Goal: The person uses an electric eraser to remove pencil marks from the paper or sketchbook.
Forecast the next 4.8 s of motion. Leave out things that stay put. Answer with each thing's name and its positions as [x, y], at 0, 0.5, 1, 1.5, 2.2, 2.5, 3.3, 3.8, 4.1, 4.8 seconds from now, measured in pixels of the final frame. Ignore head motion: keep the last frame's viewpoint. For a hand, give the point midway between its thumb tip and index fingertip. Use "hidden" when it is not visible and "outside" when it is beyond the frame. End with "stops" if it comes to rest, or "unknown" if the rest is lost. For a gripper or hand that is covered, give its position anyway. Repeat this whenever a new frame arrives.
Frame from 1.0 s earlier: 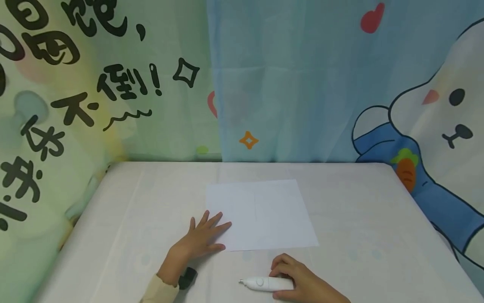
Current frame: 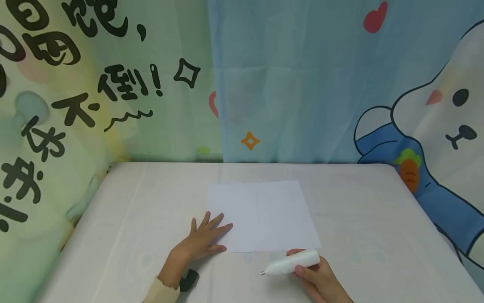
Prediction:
white electric eraser: [292, 263] [294, 254] [291, 250] [293, 222] [282, 209] [277, 208] stops
right hand: [304, 253] [306, 243] [298, 244] [296, 219] [288, 206] [284, 205] stops

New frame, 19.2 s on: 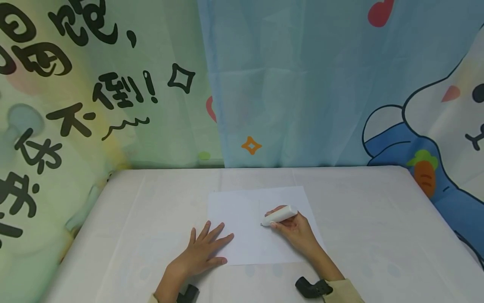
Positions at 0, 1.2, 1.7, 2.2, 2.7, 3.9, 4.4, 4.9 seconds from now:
white electric eraser: [280, 215] [280, 215] [280, 216] [280, 216] [280, 214] [279, 199] [277, 192] [279, 190]
right hand: [284, 214] [285, 213] [286, 213] [287, 213] [286, 210] [289, 197] [286, 189] [287, 186]

